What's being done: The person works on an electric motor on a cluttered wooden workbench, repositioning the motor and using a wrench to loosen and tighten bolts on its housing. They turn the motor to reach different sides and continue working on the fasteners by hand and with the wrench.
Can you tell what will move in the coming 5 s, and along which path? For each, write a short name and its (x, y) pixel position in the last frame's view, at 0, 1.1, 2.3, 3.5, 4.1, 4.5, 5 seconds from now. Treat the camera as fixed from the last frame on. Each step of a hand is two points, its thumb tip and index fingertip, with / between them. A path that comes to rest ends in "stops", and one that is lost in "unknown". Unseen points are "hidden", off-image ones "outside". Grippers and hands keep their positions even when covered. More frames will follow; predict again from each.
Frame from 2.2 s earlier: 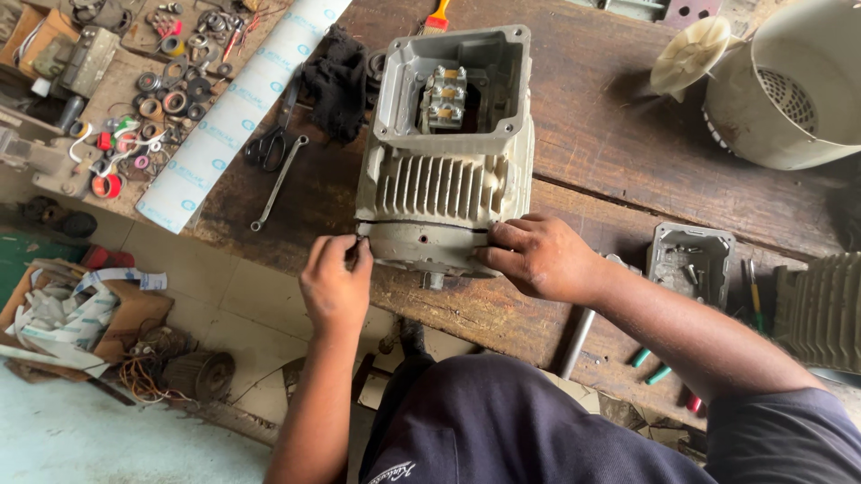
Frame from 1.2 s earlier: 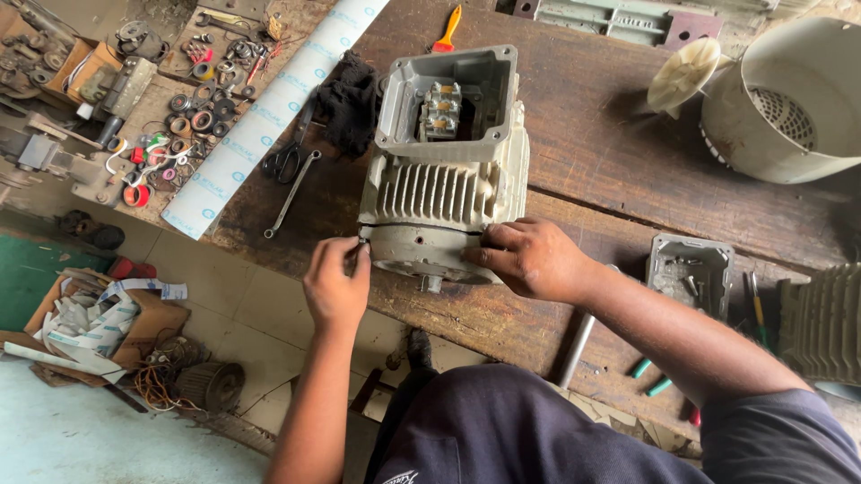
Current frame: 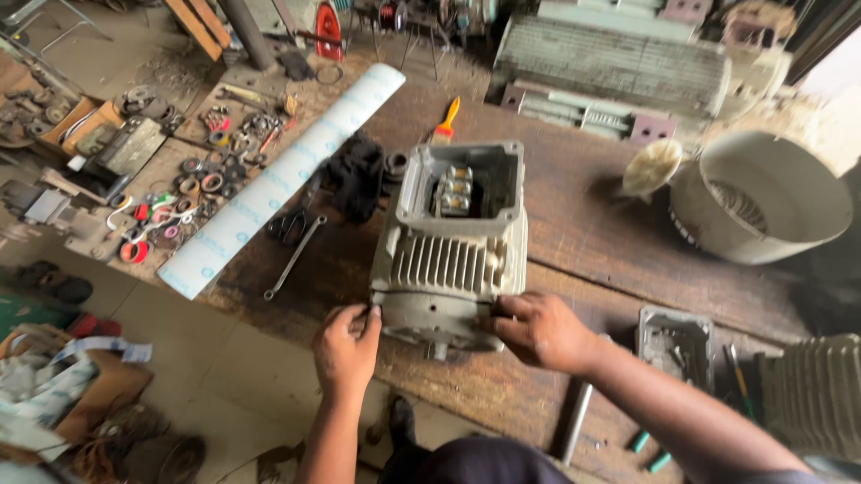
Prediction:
left hand: (376, 308)/(364, 309) (373, 310)/(365, 309) (376, 312)/(366, 313) (375, 306)/(367, 305) (377, 309)/(365, 310) (412, 360)/(400, 357) (485, 340)/(475, 335)
right hand: (504, 334)/(479, 322) (506, 335)/(483, 321) (500, 329)/(487, 321) (503, 316)/(473, 316) (508, 324)/(480, 318) (532, 361)/(538, 355) (690, 376)/(703, 374)

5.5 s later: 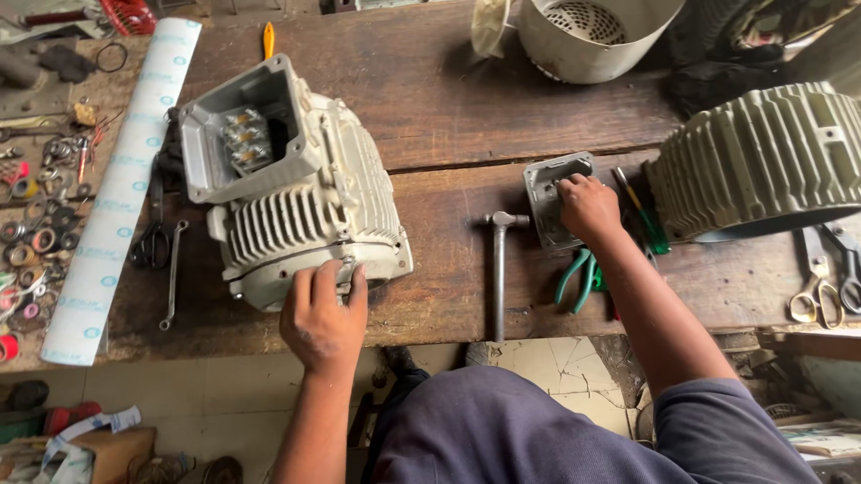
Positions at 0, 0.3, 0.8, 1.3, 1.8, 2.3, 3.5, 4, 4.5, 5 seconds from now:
short steel bolt: hidden (550, 218) (423, 287) (399, 282) (392, 283) (399, 277) stops
left hand: (359, 269)/(337, 268) (353, 263)/(336, 263) (351, 266)/(345, 262) (397, 317)/(394, 310) (383, 288)/(389, 288) (387, 284)/(396, 283) stops
right hand: (566, 201)/(561, 190) (542, 214)/(546, 203) (428, 301)/(425, 293) (404, 290)/(402, 280) (404, 281)/(405, 273) (402, 276)/(413, 270) (397, 264)/(397, 264) (393, 264)/(395, 265) (396, 268)/(397, 265) (403, 267)/(403, 267)

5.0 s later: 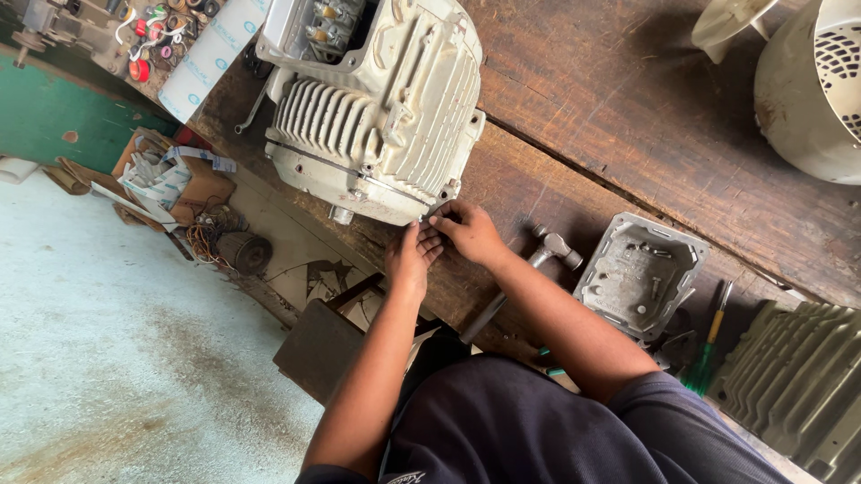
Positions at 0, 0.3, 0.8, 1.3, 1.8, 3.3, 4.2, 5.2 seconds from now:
left hand: (415, 222)/(425, 223) (416, 223)/(419, 220) (417, 217)/(419, 217) (422, 216)/(423, 215) (423, 213)/(437, 220) (423, 214)/(437, 219) (425, 217)/(444, 223) (425, 219)/(435, 220)
right hand: (434, 219)/(438, 217) (431, 221)/(438, 220) (427, 225)/(431, 221) (429, 227)/(436, 226) (426, 229)/(436, 228) (446, 232)/(456, 228) (510, 246)/(507, 234) (599, 264)/(607, 239)

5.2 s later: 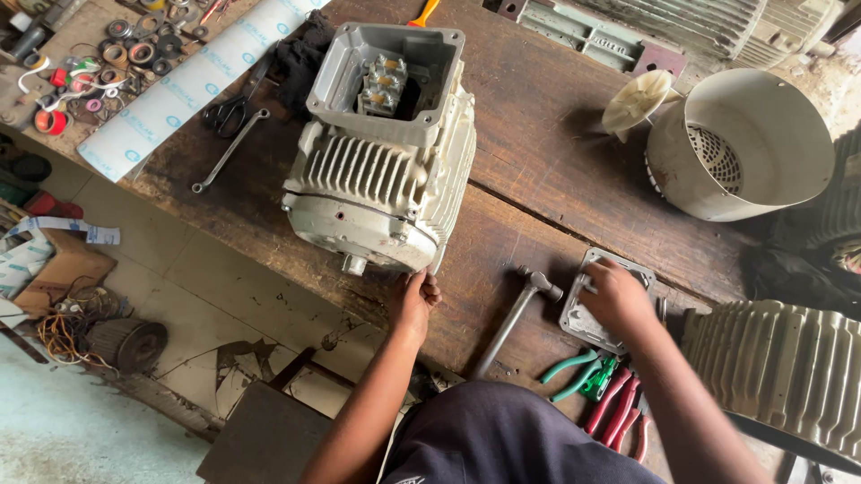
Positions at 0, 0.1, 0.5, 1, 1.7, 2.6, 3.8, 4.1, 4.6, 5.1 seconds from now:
steel bolt with washer: (584, 280) (518, 274) (441, 269) (434, 282) stops
right hand: (582, 292)/(582, 271) (526, 279)/(521, 268) (442, 257)/(440, 259) (436, 281)/(435, 277) (438, 286)/(431, 274) (434, 287)/(428, 281) stops

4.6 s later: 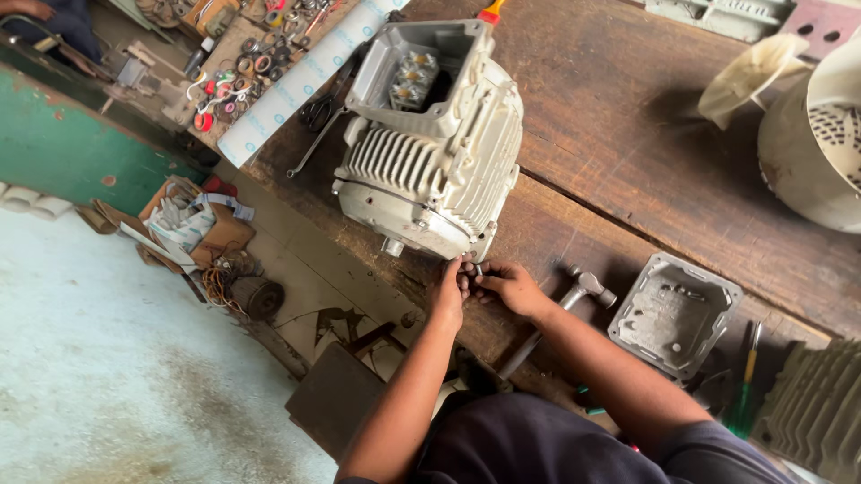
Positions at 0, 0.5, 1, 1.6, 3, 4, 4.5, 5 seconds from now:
steel bolt with washer: (475, 272) (474, 271) (473, 273) (473, 273) (474, 274) (474, 272) (472, 283) (368, 279)
left hand: (458, 256)/(468, 257) (461, 255)/(467, 256) (464, 255)/(465, 260) (462, 256)/(468, 257) (463, 255)/(462, 262) (462, 256)/(466, 256) (466, 287)/(456, 282) (362, 278)/(372, 269)
right hand: (472, 274)/(465, 273) (472, 277)/(464, 272) (472, 278)/(464, 275) (472, 277)/(464, 275) (472, 278)/(464, 273) (471, 277)/(462, 271) (463, 302)/(469, 277) (369, 297)/(357, 279)

